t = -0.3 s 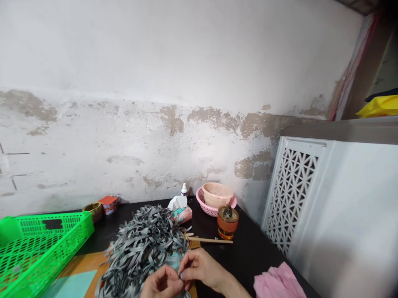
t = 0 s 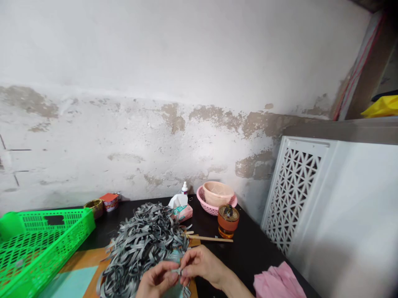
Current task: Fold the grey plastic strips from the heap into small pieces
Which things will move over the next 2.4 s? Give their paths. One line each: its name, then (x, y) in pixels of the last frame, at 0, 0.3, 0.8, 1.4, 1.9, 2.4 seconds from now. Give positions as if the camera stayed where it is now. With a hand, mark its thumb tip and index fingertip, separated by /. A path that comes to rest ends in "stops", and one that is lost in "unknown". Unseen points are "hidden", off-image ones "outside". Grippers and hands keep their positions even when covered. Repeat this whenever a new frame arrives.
right hand: (182, 277)/(182, 272) (179, 276)/(183, 267) (178, 277)/(182, 262) (181, 277)/(183, 258) (178, 273)/(183, 262) (179, 274)/(185, 262)

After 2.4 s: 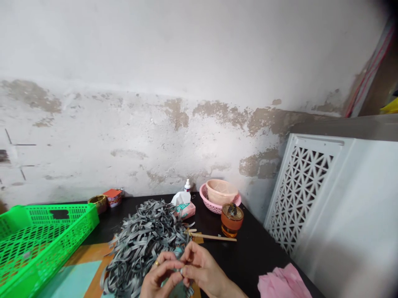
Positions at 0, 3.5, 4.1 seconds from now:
grey plastic strip: hidden (183, 251) (174, 267)
left hand: (182, 272)/(183, 271) (176, 268)/(176, 265) (171, 263)/(167, 263)
right hand: (182, 273)/(188, 260) (184, 256)/(186, 255) (181, 278)/(183, 276)

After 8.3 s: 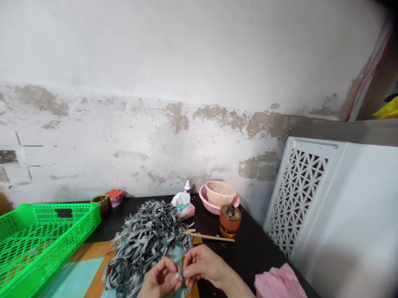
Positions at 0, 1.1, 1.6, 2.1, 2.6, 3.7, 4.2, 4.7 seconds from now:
grey plastic strip: (181, 275) (179, 280) (174, 259) (179, 265) (179, 269) (179, 274) (180, 272) (179, 269)
left hand: (181, 274)/(175, 275) (179, 271)/(173, 276) (172, 263)/(172, 251) unknown
right hand: (183, 277)/(183, 273) (178, 282)/(178, 280) (179, 266)/(181, 262) (178, 268)/(176, 260) (179, 274)/(177, 265) (182, 273)/(183, 271) (180, 279)/(181, 271) (178, 278)/(182, 266)

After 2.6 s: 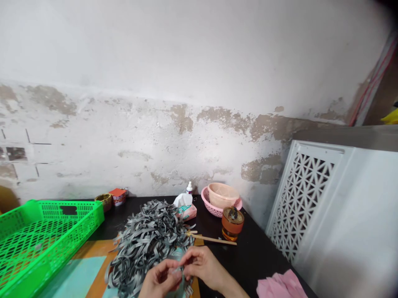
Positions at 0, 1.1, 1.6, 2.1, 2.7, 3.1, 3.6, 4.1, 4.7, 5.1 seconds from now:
right hand: (181, 275)/(179, 265) (185, 274)/(185, 272) (182, 280)/(183, 272) (180, 279)/(184, 267) (180, 279)/(184, 265) (179, 281)/(183, 267) (183, 277)/(187, 259) stops

